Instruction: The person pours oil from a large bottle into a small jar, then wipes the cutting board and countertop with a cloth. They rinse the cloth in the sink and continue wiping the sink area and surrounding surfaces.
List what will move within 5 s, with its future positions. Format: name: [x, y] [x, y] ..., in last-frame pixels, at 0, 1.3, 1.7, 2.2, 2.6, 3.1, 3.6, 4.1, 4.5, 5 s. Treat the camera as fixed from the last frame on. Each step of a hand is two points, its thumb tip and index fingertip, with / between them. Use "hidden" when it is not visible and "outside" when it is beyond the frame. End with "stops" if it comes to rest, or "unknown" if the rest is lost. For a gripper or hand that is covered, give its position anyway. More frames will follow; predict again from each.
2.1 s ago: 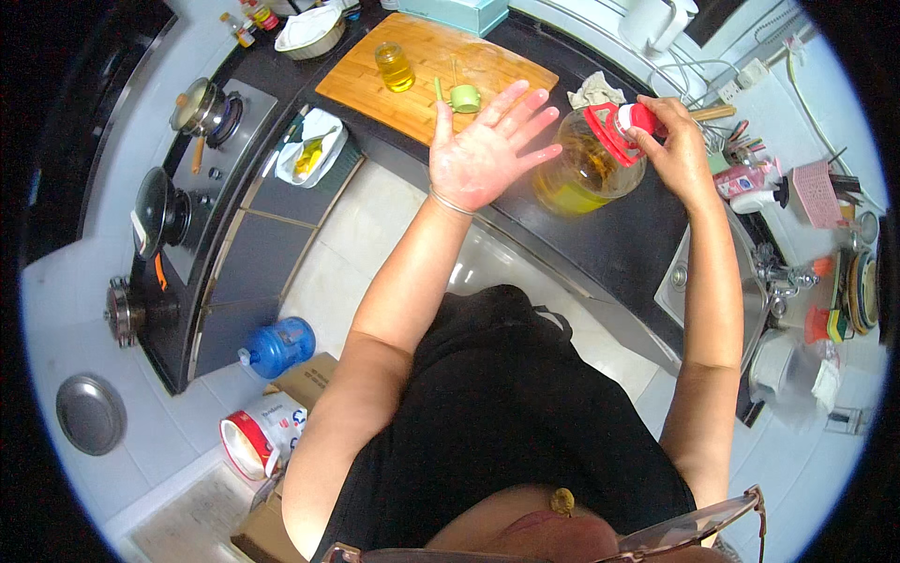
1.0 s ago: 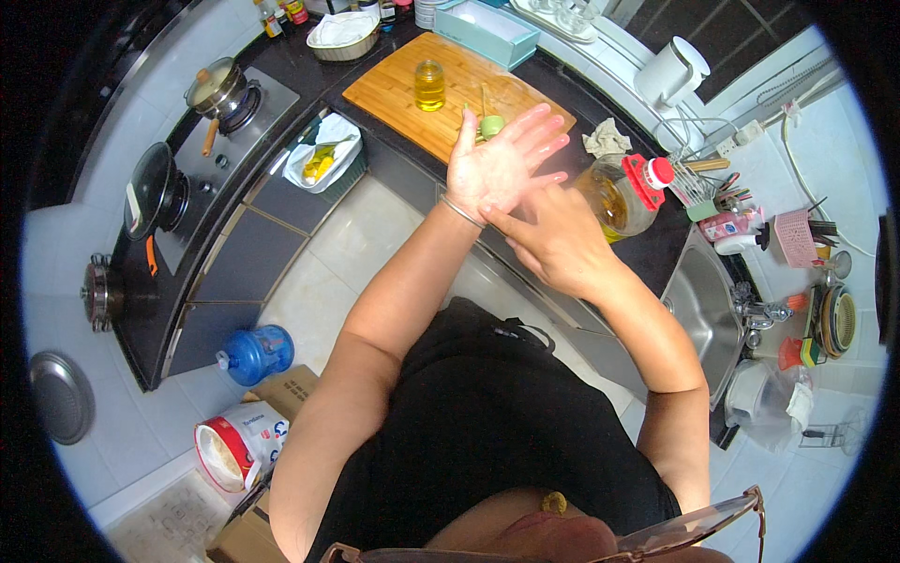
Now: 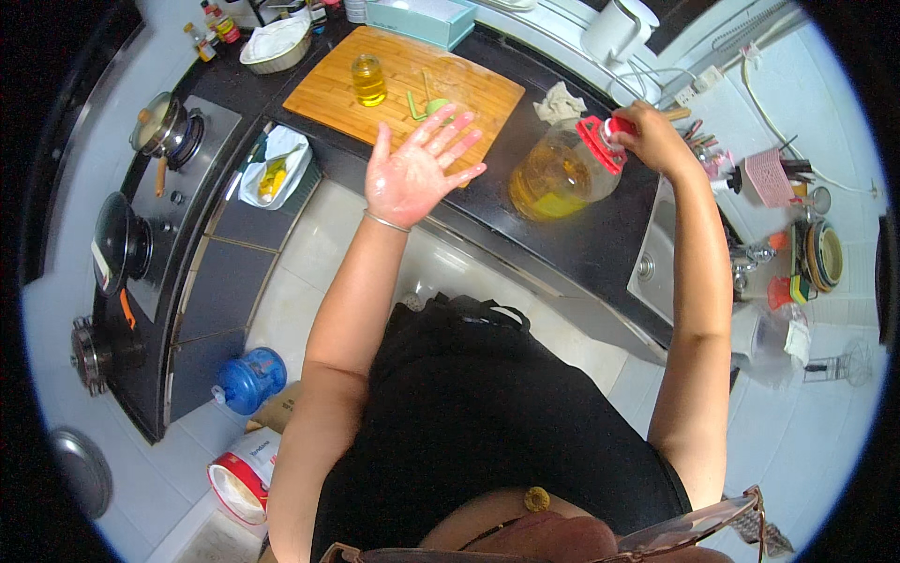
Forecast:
large plastic oil bottle with red cap: [565, 169] [566, 163] [586, 183] [655, 339] [645, 409] [643, 413] [634, 409] [600, 350] hidden hidden
grey cabinet door with metal edge: hidden hidden hidden hidden [638, 351] [627, 335] [603, 360] [580, 361] stops
left hand: [381, 119]/[453, 108] [451, 157]/[475, 161] [399, 227]/[420, 223] [441, 306]/[453, 305] [544, 341]/[547, 344] [620, 324]/[618, 322] [593, 366]/[585, 365] [576, 379]/[571, 375] [582, 386]/[576, 381] [599, 382]/[591, 378]
right hand: [615, 139]/[616, 120] [591, 123]/[615, 128] [630, 151]/[635, 151] [713, 333]/[712, 340] [691, 410]/[687, 415] [649, 431]/[649, 434] [636, 418]/[635, 420] [613, 350]/[611, 351] [616, 310]/[618, 308] [616, 332]/[618, 327]

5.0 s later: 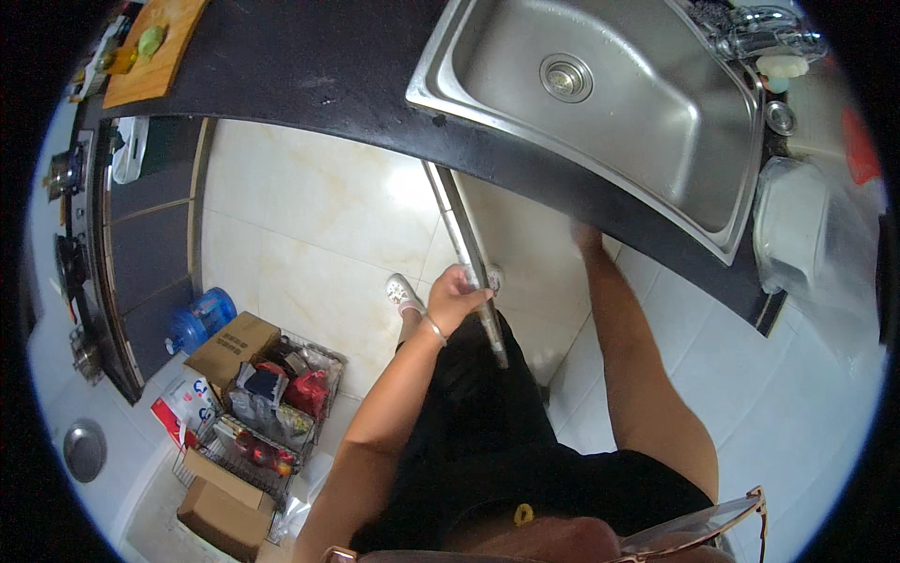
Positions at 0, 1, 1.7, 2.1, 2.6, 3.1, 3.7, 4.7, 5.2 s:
small glass oil jar: [121, 61] [121, 61] [121, 61] [121, 61] [121, 61] [121, 61] [131, 53] [151, 46] [103, 52]
grey cabinet door with metal edge: [467, 256] [514, 185] [514, 185] hidden hidden hidden hidden hidden hidden
left hand: [492, 293]/[474, 285] [365, 335]/[363, 333] [236, 312]/[237, 310] [171, 242]/[173, 238] [130, 185]/[133, 181] [130, 96]/[134, 82] [151, 69]/[151, 39] [170, 55]/[169, 30] [117, 58]/[123, 37]
right hand: [566, 202]/[573, 194] [624, 229]/[611, 216] [427, 226]/[428, 234] [220, 89]/[233, 89] [203, 33]/[235, 9] [149, 40]/[170, 10] unknown

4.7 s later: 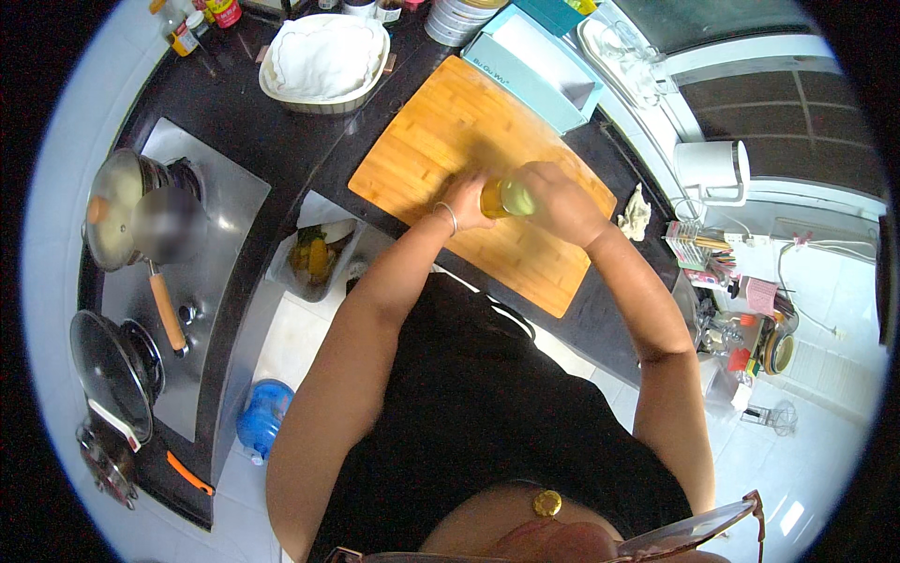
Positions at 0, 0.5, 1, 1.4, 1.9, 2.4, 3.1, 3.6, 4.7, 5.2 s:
small glass oil jar: [498, 198] [518, 183] [538, 173] [540, 182] [549, 180] [559, 166] [567, 161] [566, 168] [576, 156] [449, 111]
light green lid with handle: [519, 197] [572, 181] [626, 199] [635, 216] [658, 200] [683, 201] [691, 177] [699, 196] [684, 128] [515, 59]
left hand: [492, 218]/[493, 175] [519, 217]/[511, 166] [537, 208]/[537, 146] [541, 215]/[534, 153] [553, 224]/[548, 144] [557, 217]/[539, 109] [565, 216]/[550, 96] [562, 223]/[549, 104] [583, 220]/[571, 113] [481, 145]/[417, 76]
right hand: [534, 214]/[520, 175] [575, 209]/[568, 141] [618, 208]/[614, 115] [622, 228]/[617, 145] [647, 217]/[654, 138] [660, 231]/[669, 133] [672, 195]/[694, 100] [682, 214]/[688, 118] [758, 127]/[700, 49] [547, 151]/[530, 130]

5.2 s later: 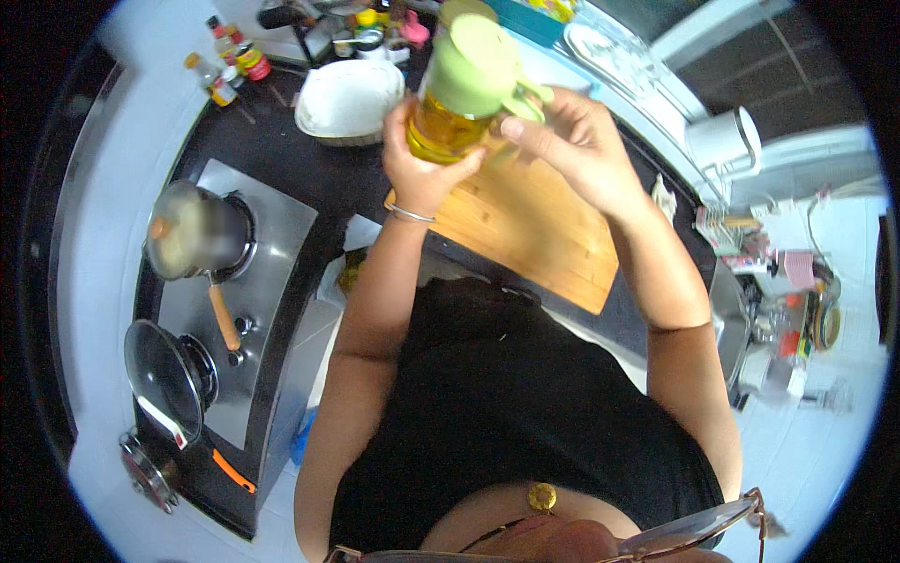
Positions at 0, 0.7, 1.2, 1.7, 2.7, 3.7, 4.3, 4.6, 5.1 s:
small glass oil jar: [449, 122] [301, 107] [278, 77] [289, 73] [274, 72] stops
light green lid with handle: [475, 68] [299, 62] [274, 50] [284, 52] [257, 53] stops
off-white cleaning cloth: [662, 196] [662, 196] [662, 196] [662, 196] [662, 196] [659, 201] [497, 153] [444, 123] [408, 146]
bamboo cutting board: [517, 214] [517, 214] [517, 214] [517, 214] [517, 214] [517, 214] [517, 214] [517, 214] [511, 192]
left hand: [483, 148]/[419, 99] [333, 129]/[263, 108] [355, 280]/[333, 255] [354, 326]/[335, 314] [373, 270]/[370, 244] [466, 317]/[462, 294] [416, 331]/[408, 311] [371, 350]/[360, 332] [365, 354]/[354, 335]
right hand: [509, 128]/[501, 118] [305, 81]/[312, 88] [276, 59]/[287, 68] [284, 62]/[296, 68] [478, 270]/[479, 263] [650, 199]/[656, 192] [478, 187]/[480, 161] [443, 143]/[434, 130] [409, 162]/[405, 154]

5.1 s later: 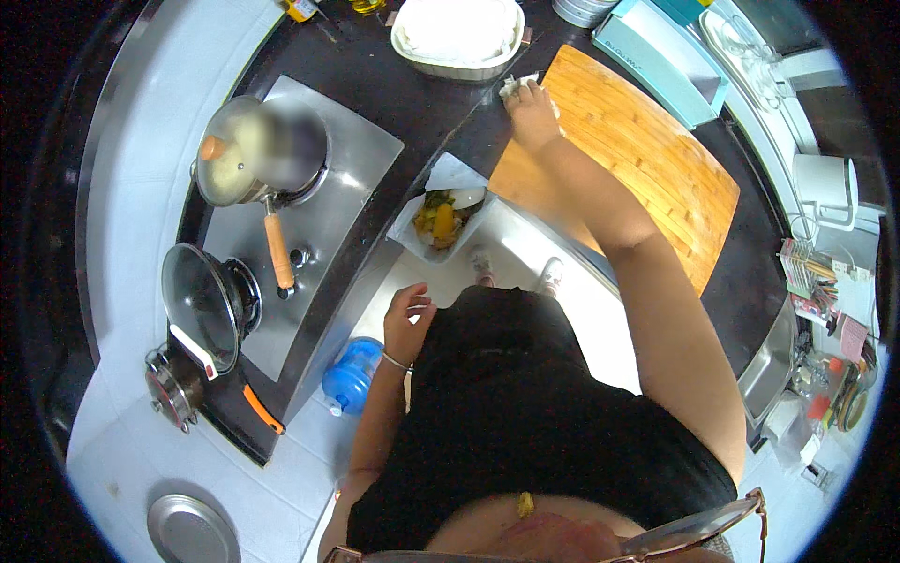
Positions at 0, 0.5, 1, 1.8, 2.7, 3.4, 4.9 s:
off-white cleaning cloth: [522, 91] [505, 146] [546, 135] [699, 296] [761, 259] [737, 141] [762, 257]
left hand: [433, 308]/[425, 286] [510, 251]/[508, 234] [490, 203]/[494, 191] [501, 162]/[481, 138] [618, 245]/[614, 174] [623, 246]/[611, 186] [608, 238]/[608, 164]
right hand: [515, 108]/[510, 98] [467, 166]/[466, 158] [533, 155]/[530, 132] [654, 310]/[668, 294] [709, 279]/[716, 264] [708, 154]/[708, 140] [727, 259]/[724, 248]

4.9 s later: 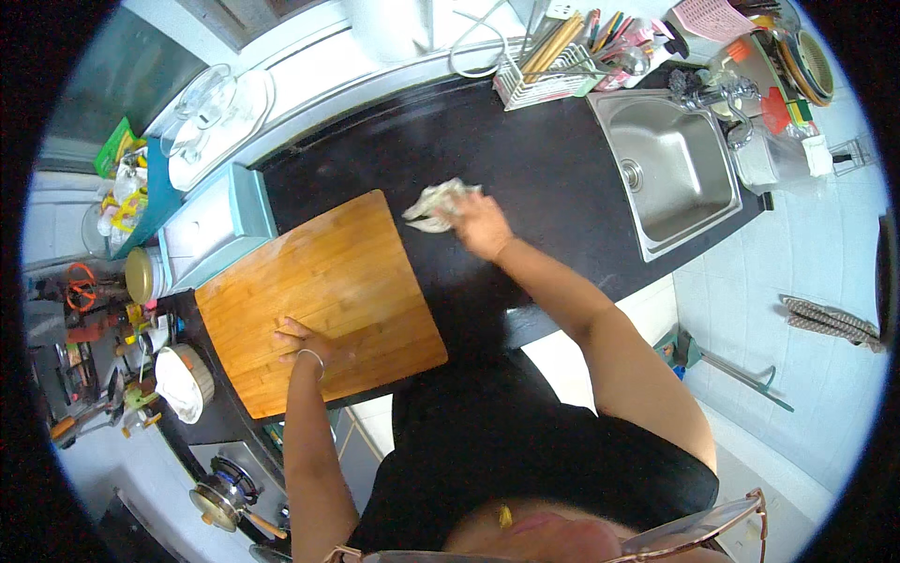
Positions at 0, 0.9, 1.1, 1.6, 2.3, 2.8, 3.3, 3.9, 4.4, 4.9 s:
off-white cleaning cloth: [440, 204] [393, 133] [367, 155] [301, 241] [334, 290] [266, 404] [503, 313] [518, 267] [641, 236] [618, 199]
left hand: [355, 358]/[301, 318] [360, 357]/[313, 324] [361, 353]/[313, 320] [357, 379]/[322, 365] [366, 468]/[350, 463] [350, 468]/[337, 460] [347, 445]/[334, 432] [380, 407]/[364, 395] [477, 362]/[468, 344] [539, 318]/[525, 288]
right hand: [466, 206]/[455, 198] [400, 159]/[386, 148] [379, 163]/[371, 153] [308, 268]/[296, 252] [339, 311]/[323, 296] [289, 416]/[275, 410] [505, 329]/[508, 315] [524, 297]/[518, 276] [634, 252]/[640, 233] [618, 205]/[616, 192]

